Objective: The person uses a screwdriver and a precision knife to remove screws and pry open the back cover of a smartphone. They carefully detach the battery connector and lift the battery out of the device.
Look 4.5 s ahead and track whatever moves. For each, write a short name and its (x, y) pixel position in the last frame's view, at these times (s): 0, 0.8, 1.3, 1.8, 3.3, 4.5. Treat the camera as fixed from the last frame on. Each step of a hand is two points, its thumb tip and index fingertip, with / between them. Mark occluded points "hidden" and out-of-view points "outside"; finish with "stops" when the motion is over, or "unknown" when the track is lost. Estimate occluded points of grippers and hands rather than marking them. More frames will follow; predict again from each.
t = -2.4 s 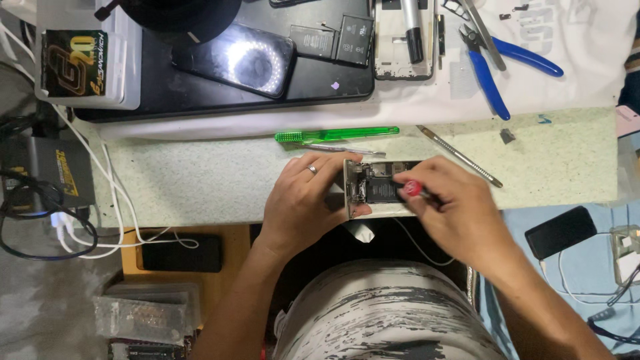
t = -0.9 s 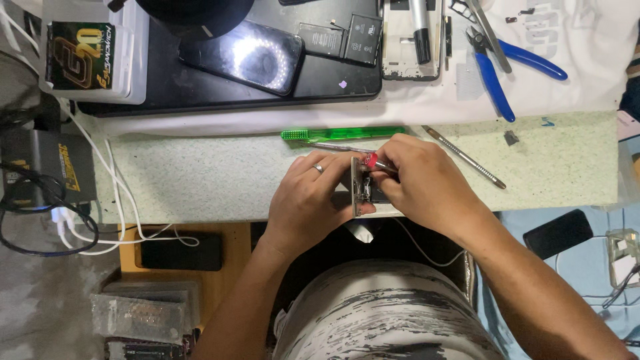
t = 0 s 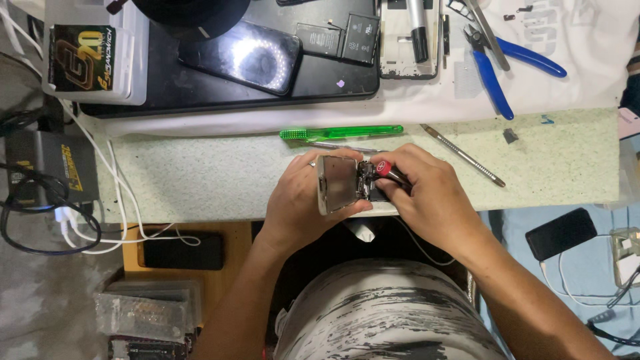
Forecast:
red-capped precision screwdriver: (393, 175) (437, 160) (457, 165) (492, 175) (446, 179) (428, 174)
phone screen assembly with metal backplate: (339, 184) (248, 157) (237, 167) (254, 178) (250, 174) (250, 174)
open smartphone body with black battery: (381, 186) (402, 179) (402, 179) (402, 179) (402, 179) (391, 179)
left hand: (369, 208)/(358, 166) (296, 194)/(291, 173) (234, 208)/(236, 196) (212, 210)/(213, 194) (363, 200)/(354, 191) (380, 209)/(357, 157)
right hand: (379, 182)/(372, 160) (417, 171)/(413, 146) (439, 173)/(437, 153) (466, 174)/(461, 171) (432, 182)/(427, 169) (415, 176)/(417, 161)

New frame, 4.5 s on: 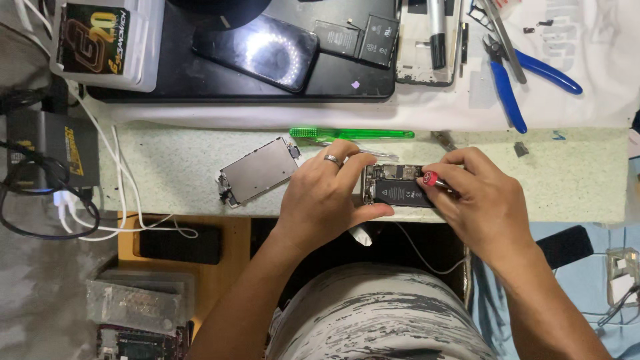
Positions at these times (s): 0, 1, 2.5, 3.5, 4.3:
red-capped precision screwdriver: (439, 183) (434, 191) (434, 186) (436, 166) (434, 162)
right hand: (425, 184)/(429, 170) (430, 195)/(425, 174) (428, 185)/(428, 170) (423, 167)/(422, 158) (424, 166)/(449, 136)

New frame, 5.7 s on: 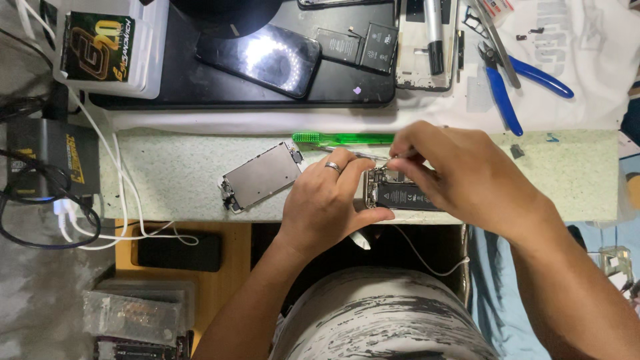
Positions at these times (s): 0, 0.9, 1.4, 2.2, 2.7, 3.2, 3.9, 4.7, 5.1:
red-capped precision screwdriver: (410, 156) (480, 197) (478, 200) (495, 163) (483, 154) (483, 154) hidden hidden hidden
silver precision knife: (467, 158) (467, 158) (467, 158) (467, 158) (477, 164) (487, 175) (457, 172) (427, 164) (420, 157)
open smartphone body with black battery: (405, 191) (414, 190) (418, 191) (419, 192) (418, 192) (416, 192) (415, 192) (408, 191) (410, 192)
right hand: (395, 168)/(403, 151) (475, 198)/(494, 186) (477, 202)/(498, 190) (494, 167)/(502, 162) (478, 181)/(488, 174) (492, 188)/(502, 178) (461, 174)/(466, 157) (423, 161)/(439, 147) (412, 158)/(426, 141)

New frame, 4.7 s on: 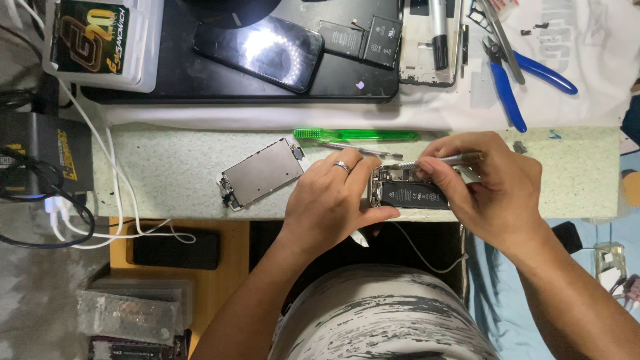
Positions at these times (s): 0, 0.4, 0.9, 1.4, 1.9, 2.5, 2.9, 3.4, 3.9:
silver precision knife: (436, 162) (427, 155) (406, 151) (385, 149) (377, 155) (386, 157) (410, 139) (412, 137) (402, 134)
right hand: (426, 159)/(444, 145) (415, 156)/(430, 139) (390, 164)/(406, 142) (371, 166)/(389, 148) (369, 172)/(382, 155) (376, 174)/(392, 156) (389, 152)/(405, 141) (389, 153)/(409, 144) (380, 151)/(409, 143)

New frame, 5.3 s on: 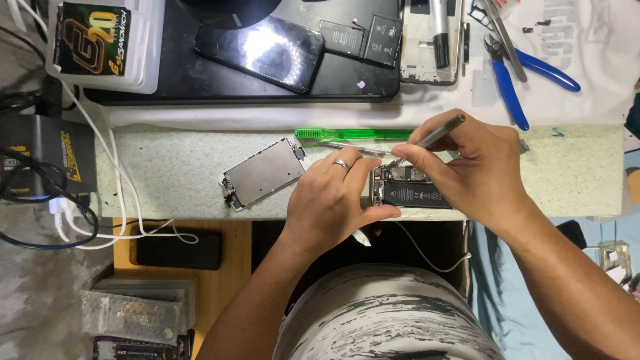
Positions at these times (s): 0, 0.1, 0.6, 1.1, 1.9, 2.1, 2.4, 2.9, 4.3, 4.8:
silver precision knife: (429, 140) (429, 140) (410, 144) (381, 163) (419, 135) (417, 135) (401, 135) (380, 175) (422, 137) (409, 135)
right hand: (401, 147)/(417, 139) (402, 146)/(418, 139) (385, 161)/(410, 146) (379, 179)/(386, 163) (391, 152)/(407, 140) (392, 153)/(407, 142) (379, 157)/(404, 147) (383, 183)/(375, 166) (395, 151)/(409, 140) (386, 154)/(403, 145)

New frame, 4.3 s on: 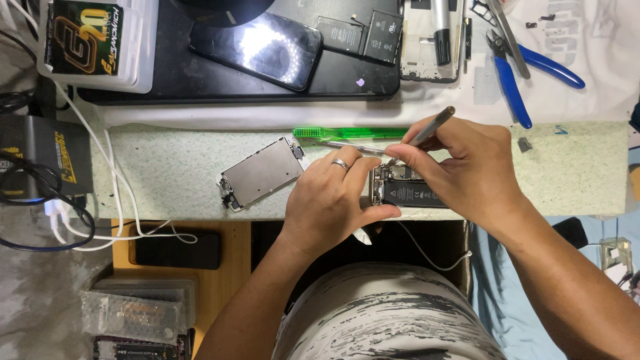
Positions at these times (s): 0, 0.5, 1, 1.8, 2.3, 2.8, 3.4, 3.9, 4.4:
silver precision knife: (422, 135) (409, 133) (381, 163) (414, 143) (421, 136) (409, 144) (395, 155) (419, 137) (414, 139)
right hand: (394, 149)/(409, 138) (385, 153)/(402, 143) (376, 180)/(376, 164) (396, 159)/(396, 145) (395, 150)/(405, 140) (384, 159)/(401, 148) (387, 170)/(383, 154) (395, 155)/(399, 143) (389, 155)/(399, 142)

